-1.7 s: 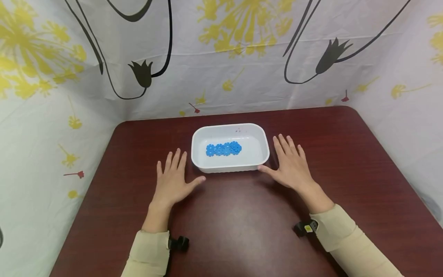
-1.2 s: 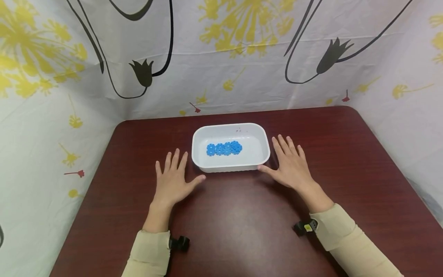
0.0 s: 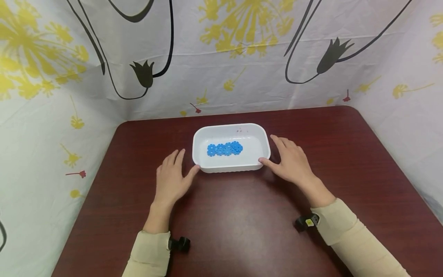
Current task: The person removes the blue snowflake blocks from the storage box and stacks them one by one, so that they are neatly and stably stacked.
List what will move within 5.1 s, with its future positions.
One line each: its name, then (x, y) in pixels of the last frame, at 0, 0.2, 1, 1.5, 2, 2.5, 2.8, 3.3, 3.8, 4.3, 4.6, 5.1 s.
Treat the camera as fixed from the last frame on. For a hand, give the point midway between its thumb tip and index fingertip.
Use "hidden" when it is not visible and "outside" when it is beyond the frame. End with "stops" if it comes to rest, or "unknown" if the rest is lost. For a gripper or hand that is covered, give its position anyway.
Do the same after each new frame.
right hand: (270, 147) (270, 144) (256, 138) (246, 138) (240, 143) (238, 142) (239, 143) (241, 148) (240, 149) (240, 150) (241, 152) (241, 146)

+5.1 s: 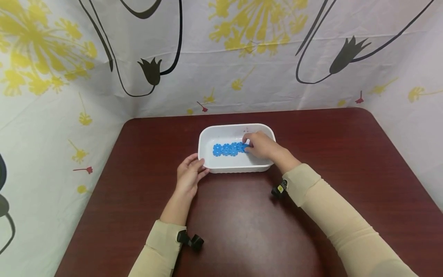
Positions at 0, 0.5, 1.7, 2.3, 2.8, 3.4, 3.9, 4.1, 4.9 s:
blue snowflake block: (244, 146) (246, 147) (250, 138) (264, 132) (270, 132) (277, 133) (285, 136) (286, 140) (284, 149)
right hand: (248, 147) (248, 149) (252, 139) (267, 134) (273, 134) (280, 135) (288, 137) (289, 140) (288, 150)

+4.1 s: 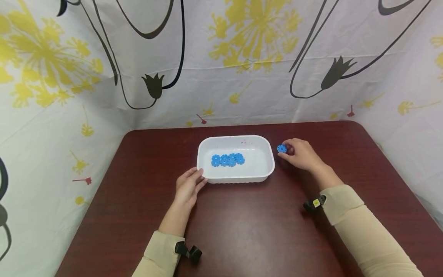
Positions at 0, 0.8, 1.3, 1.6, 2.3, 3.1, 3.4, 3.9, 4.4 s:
blue snowflake block: (282, 149) (280, 158) stops
right hand: (285, 150) (284, 159) (276, 139) (260, 137) (240, 156) stops

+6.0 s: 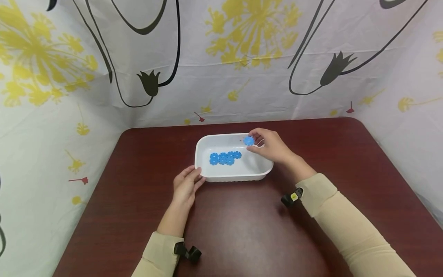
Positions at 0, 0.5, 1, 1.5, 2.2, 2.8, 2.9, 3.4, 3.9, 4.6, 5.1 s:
blue snowflake block: (249, 141) (257, 140) (265, 140) (272, 140) (278, 148) (279, 155) stops
right hand: (252, 143) (260, 141) (268, 141) (275, 142) (281, 149) (283, 157) (283, 157) (282, 158) (278, 140) (253, 138) (242, 144)

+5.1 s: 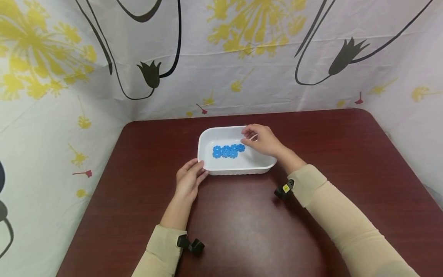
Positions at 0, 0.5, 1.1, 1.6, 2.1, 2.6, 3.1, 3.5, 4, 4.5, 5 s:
blue snowflake block: (241, 148) (241, 148) (242, 147) (242, 148) (241, 145) (245, 139) (254, 136) (261, 133) (271, 131) (280, 135) (284, 143)
right hand: (246, 138) (243, 144) (244, 148) (245, 149) (244, 147) (247, 141) (257, 138) (264, 134) (274, 133) (283, 136) (287, 145)

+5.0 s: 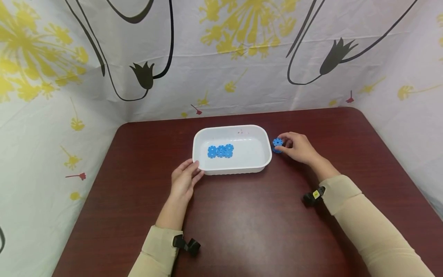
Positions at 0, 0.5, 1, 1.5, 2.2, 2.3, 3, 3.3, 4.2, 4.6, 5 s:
right hand: (281, 144) (281, 149) (281, 149) (280, 142) (262, 128) (258, 129) (238, 140) (234, 143) (232, 154) (234, 154) (234, 150)

